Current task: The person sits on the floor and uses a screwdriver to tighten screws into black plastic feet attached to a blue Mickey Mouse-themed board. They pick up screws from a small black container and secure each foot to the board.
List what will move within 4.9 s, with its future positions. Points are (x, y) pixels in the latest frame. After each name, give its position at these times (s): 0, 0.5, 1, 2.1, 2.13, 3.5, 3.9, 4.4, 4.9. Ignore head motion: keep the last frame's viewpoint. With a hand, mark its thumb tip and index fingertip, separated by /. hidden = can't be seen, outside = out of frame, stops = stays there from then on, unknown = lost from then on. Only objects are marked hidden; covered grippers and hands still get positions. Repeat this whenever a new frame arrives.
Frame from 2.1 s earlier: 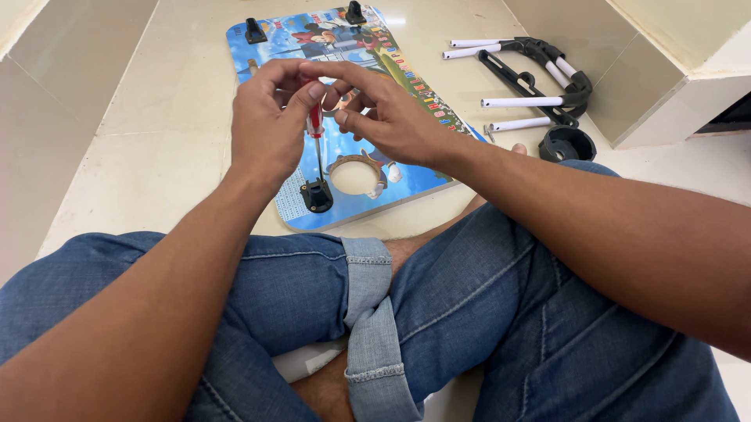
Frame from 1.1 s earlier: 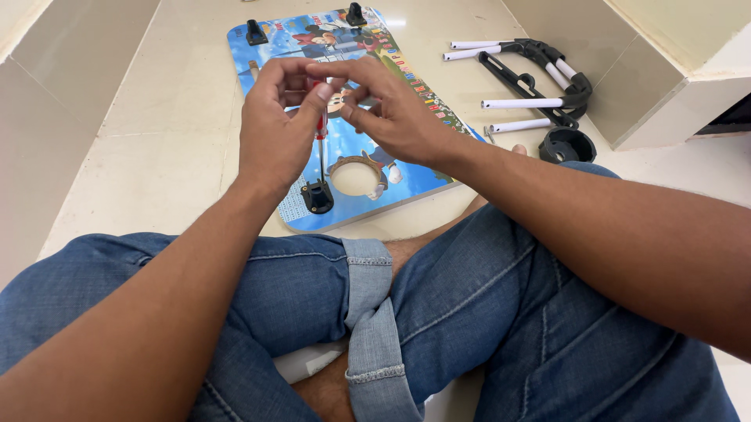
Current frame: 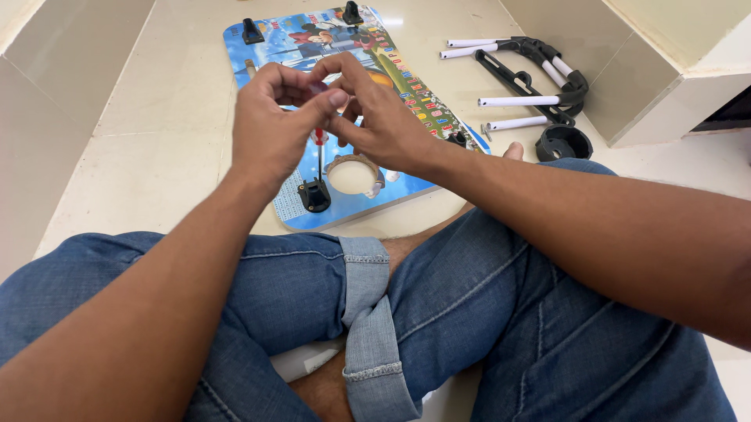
left hand: (339, 95)/(317, 87) (320, 80)/(325, 69) (323, 85)/(302, 84) (332, 93)/(326, 85) (331, 92)/(327, 83) (334, 94)/(323, 81) (336, 87)/(323, 74) (334, 90)/(326, 80) (320, 80)/(312, 69)
right hand: (321, 118)/(315, 74) (328, 109)/(311, 58) (322, 120)/(314, 71) (320, 124)/(315, 71) (321, 124)/(315, 69) (319, 119)/(313, 86) (320, 113)/(310, 78) (322, 118)/(315, 82) (328, 113)/(324, 53)

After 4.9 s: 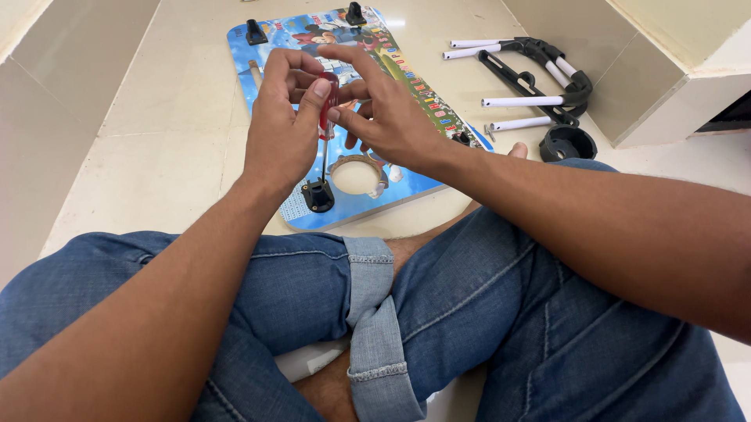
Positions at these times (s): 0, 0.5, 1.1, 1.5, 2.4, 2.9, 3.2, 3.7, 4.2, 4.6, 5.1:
left hand: (324, 81)/(316, 71) (331, 79)/(317, 54) (341, 95)/(314, 85) (315, 80)/(322, 76) (328, 84)/(323, 81) (343, 93)/(333, 84) (338, 96)/(337, 87) (349, 93)/(347, 96) (355, 109)/(339, 107) (339, 97)/(347, 100) (340, 105)/(341, 102)
right hand: (331, 114)/(328, 54) (332, 108)/(325, 56) (330, 108)/(326, 83) (336, 95)/(313, 62) (339, 93)/(341, 76) (336, 83)/(349, 76) (344, 83)/(330, 71) (341, 84)/(335, 66) (341, 83)/(358, 71) (353, 72)/(335, 70) (346, 80)/(332, 64)

